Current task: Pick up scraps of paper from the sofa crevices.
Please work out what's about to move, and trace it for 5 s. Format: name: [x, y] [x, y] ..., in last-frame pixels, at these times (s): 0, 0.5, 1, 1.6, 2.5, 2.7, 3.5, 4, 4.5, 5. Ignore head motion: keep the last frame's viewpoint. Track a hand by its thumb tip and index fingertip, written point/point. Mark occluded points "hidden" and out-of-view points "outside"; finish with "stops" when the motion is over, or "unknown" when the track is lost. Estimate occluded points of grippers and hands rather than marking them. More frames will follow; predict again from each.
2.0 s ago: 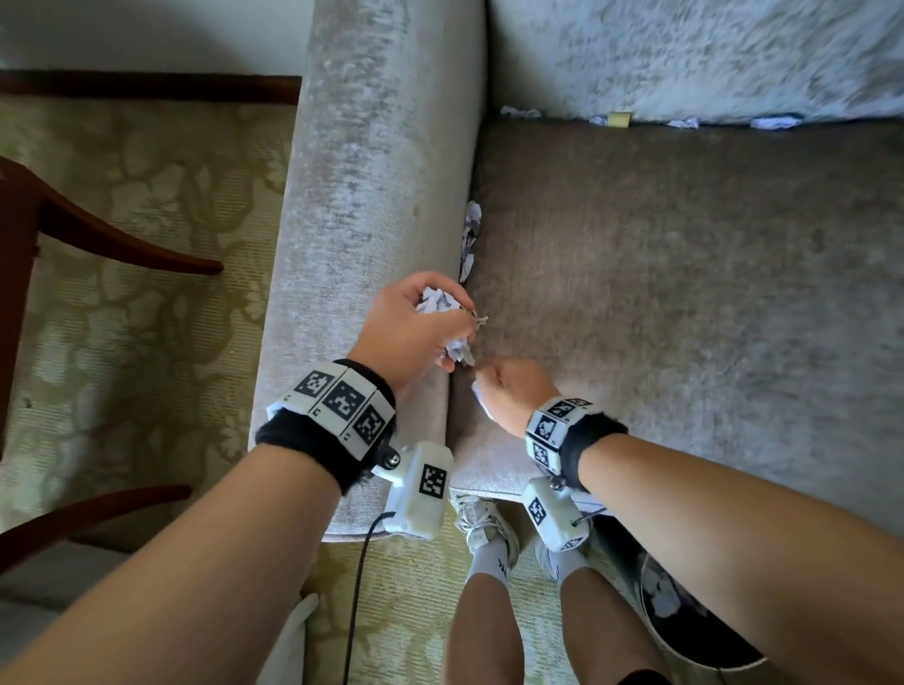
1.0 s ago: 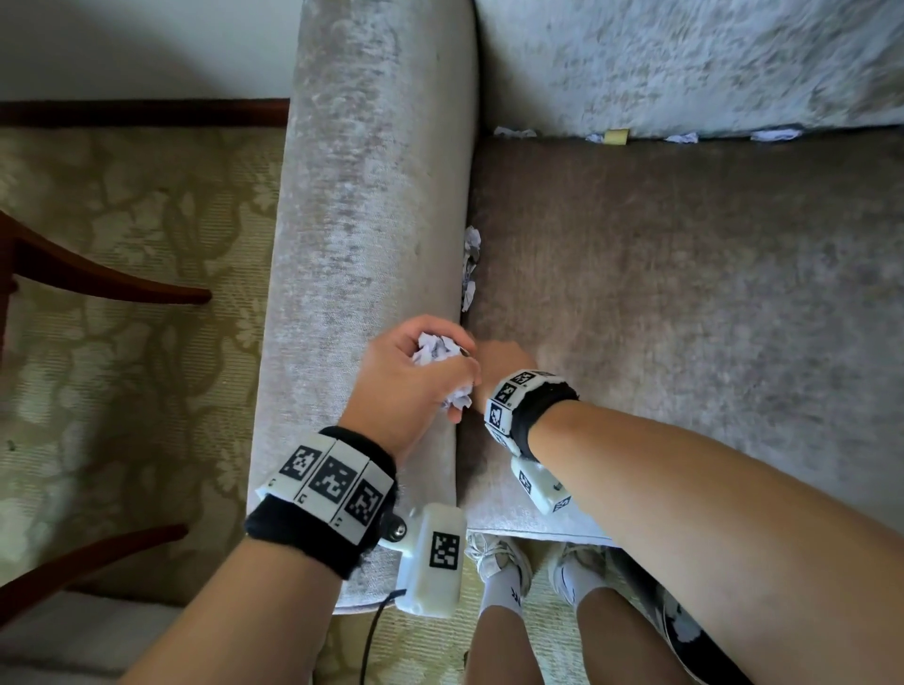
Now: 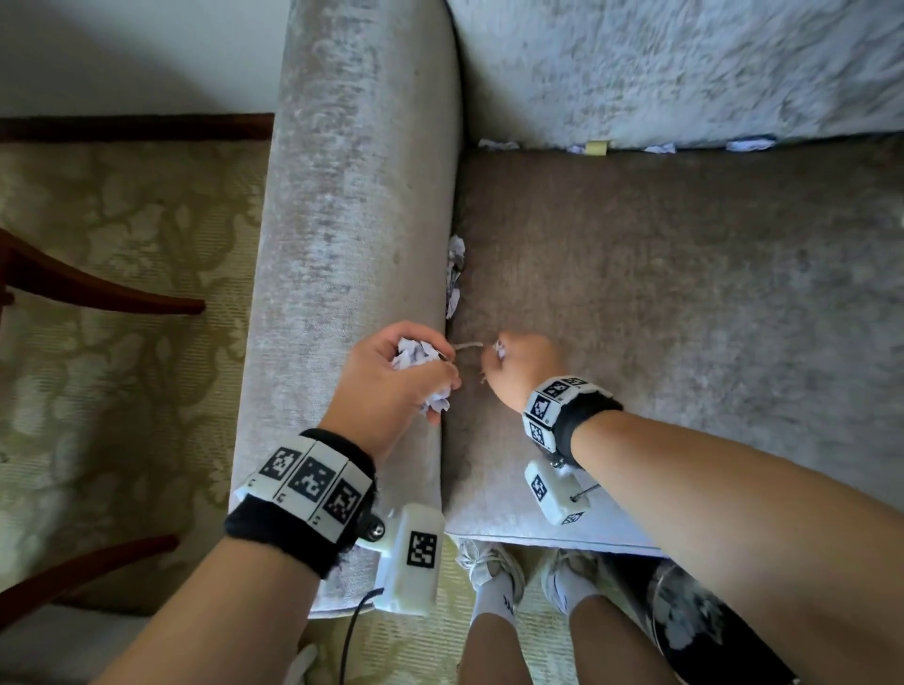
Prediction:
wad of crumpled white paper scraps: [422, 371] [424, 371] [422, 366] [411, 297] [437, 294] [454, 301] [444, 310] [443, 310] [450, 305] [454, 307]
small white paper scrap: [500, 349] [494, 354] [493, 315] hidden hidden hidden hidden hidden hidden hidden
long white paper scrap: [452, 301] [452, 301] [452, 301] [460, 275] [523, 293] [527, 297] [513, 279] [481, 272] hidden hidden
crumpled white paper scrap: [456, 254] [456, 254] [456, 254] [456, 254] [456, 254] [456, 254] [456, 254] [456, 254] [468, 266] [480, 279]
silver coins: hidden hidden hidden hidden [487, 286] [480, 284] [458, 285] [458, 284] [466, 285] [475, 287]
left hand: [453, 380]/[453, 359] [450, 379]/[451, 361] [451, 376]/[454, 356] [442, 304]/[440, 284] [465, 298]/[471, 273] [492, 294]/[486, 274] [461, 304]/[467, 286] [461, 304]/[463, 284] [475, 307]/[478, 287] [478, 307]/[480, 292]
right hand: [488, 348]/[499, 365] [492, 360]/[494, 340] [487, 314]/[491, 321] [451, 286]/[468, 250] [504, 286]/[499, 288] [485, 290]/[490, 293] [473, 289]/[481, 299] [458, 283]/[471, 244] [456, 256]/[453, 244] [473, 285]/[485, 301]

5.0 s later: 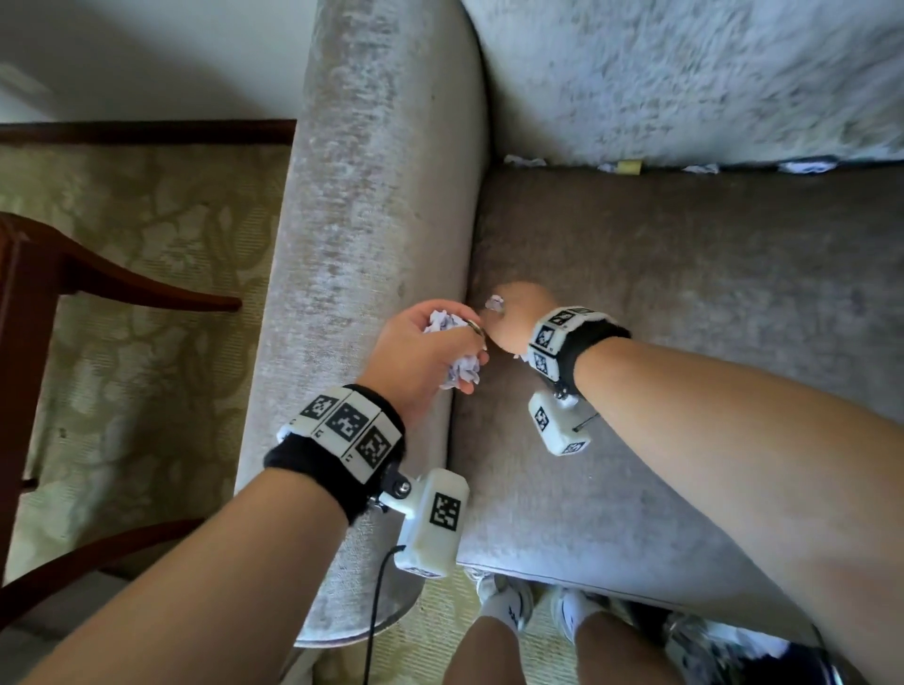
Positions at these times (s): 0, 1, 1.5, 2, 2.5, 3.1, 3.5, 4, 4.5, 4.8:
wad of crumpled white paper scraps: [453, 346] [461, 142] [459, 78] [467, 77] [473, 87] [515, 141] [517, 131] [506, 146] [500, 147] [501, 154]
silver coins: [476, 326] [484, 124] [484, 65] [492, 63] [498, 74] [540, 128] [542, 117] [529, 136] [523, 137] [525, 142]
twisted white paper scrap: [525, 161] [525, 161] [525, 161] [538, 157] [596, 226] [571, 236] [642, 177] [640, 170] [638, 163] [636, 159]
left hand: [478, 348]/[482, 332] [486, 149]/[492, 128] [480, 89]/[493, 69] [488, 88]/[499, 66] [493, 97]/[503, 79] [537, 147]/[546, 131] [541, 134]/[547, 122] [527, 153]/[534, 140] [520, 154]/[529, 141] [521, 161]/[532, 147]
right hand: [486, 311]/[498, 328] [555, 182]/[543, 187] [512, 138]/[515, 159] [526, 149]/[527, 169] [610, 225]/[612, 239] [567, 231]/[588, 229] [641, 182]/[641, 177] [587, 162]/[626, 177] [614, 160]/[620, 180] [613, 156]/[615, 172]

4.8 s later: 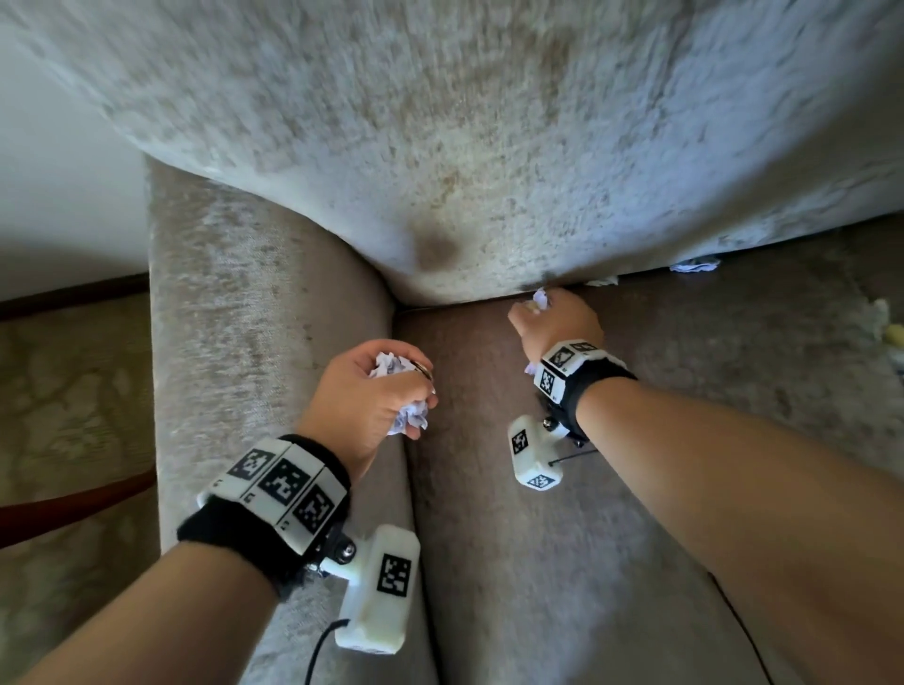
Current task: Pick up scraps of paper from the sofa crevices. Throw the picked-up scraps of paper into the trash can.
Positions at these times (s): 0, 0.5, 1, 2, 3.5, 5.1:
wad of crumpled white paper scraps: [401, 390] [502, 451] [595, 660] outside outside outside
silver coins: [424, 370] [527, 419] [644, 632] outside hidden hidden
twisted white paper scrap: [541, 299] [603, 368] [714, 555] outside outside hidden
yellow paper scrap: hidden [585, 376] [689, 562] outside hidden hidden
left hand: [425, 392]/[433, 372] [537, 452]/[539, 427] [631, 663]/[666, 650] outside outside outside
right hand: [518, 301]/[524, 313] [567, 379]/[578, 391] [655, 570]/[686, 617] outside outside outside/[730, 683]

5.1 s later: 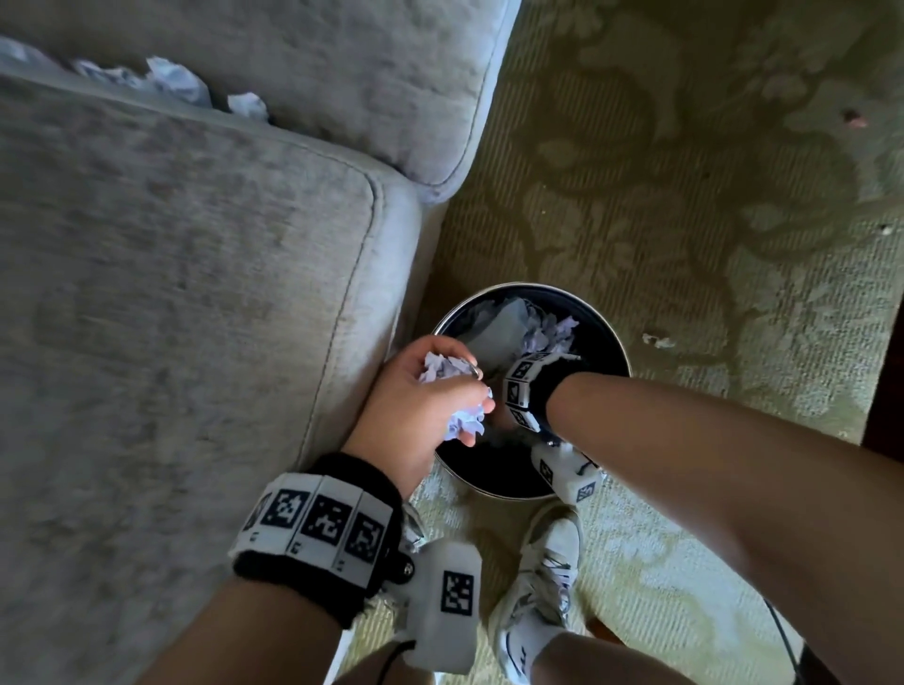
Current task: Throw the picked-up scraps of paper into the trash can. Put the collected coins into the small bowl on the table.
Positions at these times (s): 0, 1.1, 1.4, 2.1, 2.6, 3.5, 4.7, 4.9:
wad of crumpled white paper scraps: [456, 395] [509, 428] [553, 416] [537, 429] hidden hidden hidden hidden
left hand: [486, 398]/[475, 369] [526, 360]/[518, 363] [555, 373]/[551, 355] [543, 372]/[542, 370] [583, 371]/[592, 366] unknown
right hand: [481, 425]/[471, 390] [516, 401]/[532, 432] [529, 446]/[532, 366] [534, 438]/[562, 382] [585, 378]/[578, 368] unknown

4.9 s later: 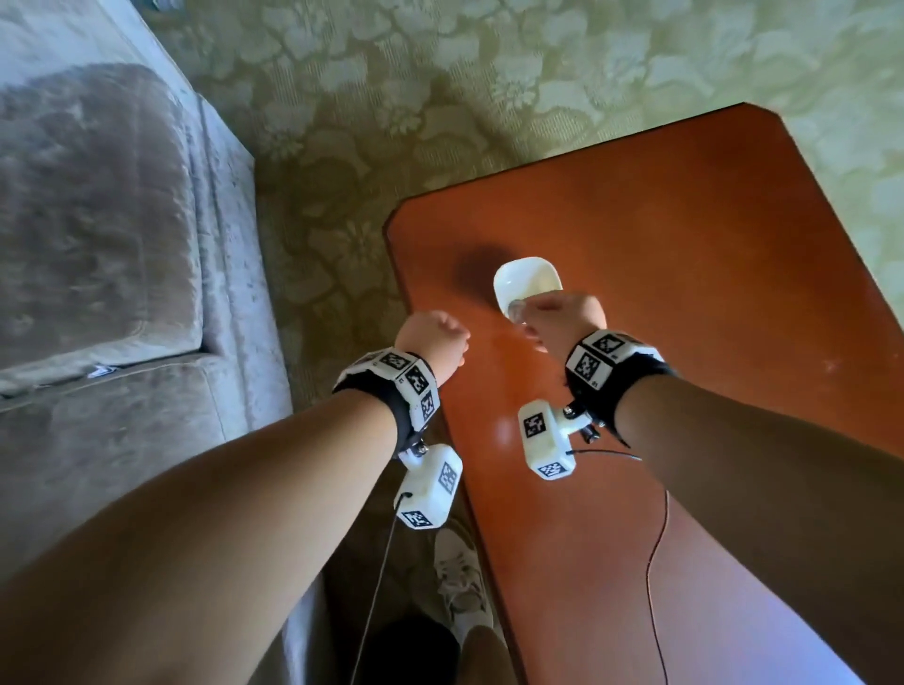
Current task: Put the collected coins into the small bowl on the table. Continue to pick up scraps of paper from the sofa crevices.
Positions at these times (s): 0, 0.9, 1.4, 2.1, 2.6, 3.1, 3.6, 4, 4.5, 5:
left hand: [462, 331]/[468, 338] [397, 356]/[407, 354] outside/[8, 670] outside outside outside outside outside outside outside
right hand: [514, 309]/[515, 311] [446, 292]/[450, 301] outside/[7, 660] outside outside outside outside outside outside outside

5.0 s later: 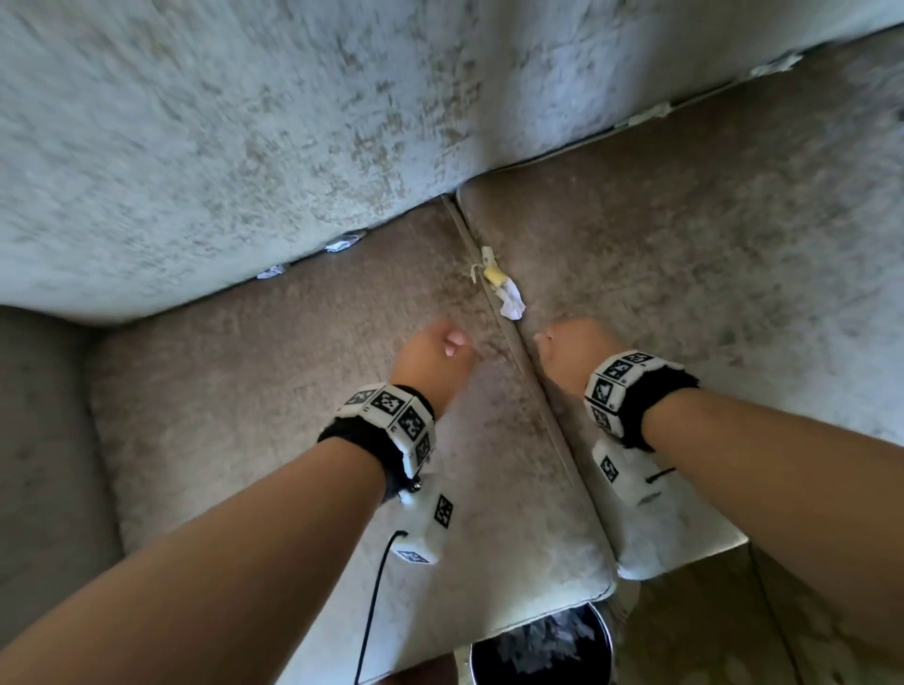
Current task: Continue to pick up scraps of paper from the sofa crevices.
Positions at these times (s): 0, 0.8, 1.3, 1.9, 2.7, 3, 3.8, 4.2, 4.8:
small white paper scrap: [271, 271] [271, 271] [271, 271] [271, 271] [268, 276] [280, 271] [431, 259] hidden hidden
white and yellow paper scraps: [501, 285] [497, 295] [482, 278] [360, 247] [357, 234] [349, 243] [504, 273] [718, 231] [786, 246]
left hand: [463, 346]/[472, 346] [393, 313]/[408, 316] [360, 304]/[371, 300] [300, 292]/[286, 264] [295, 279]/[284, 273] [281, 270]/[293, 272] [452, 263]/[470, 281] [658, 250]/[691, 250] [725, 239]/[732, 242]
right hand: [539, 331]/[555, 351] [518, 328]/[479, 250] [495, 273]/[493, 266] [356, 252]/[364, 252] [345, 235]/[359, 248] [340, 245]/[352, 253] [472, 272]/[485, 284] [689, 233]/[686, 235] [838, 213]/[736, 253]

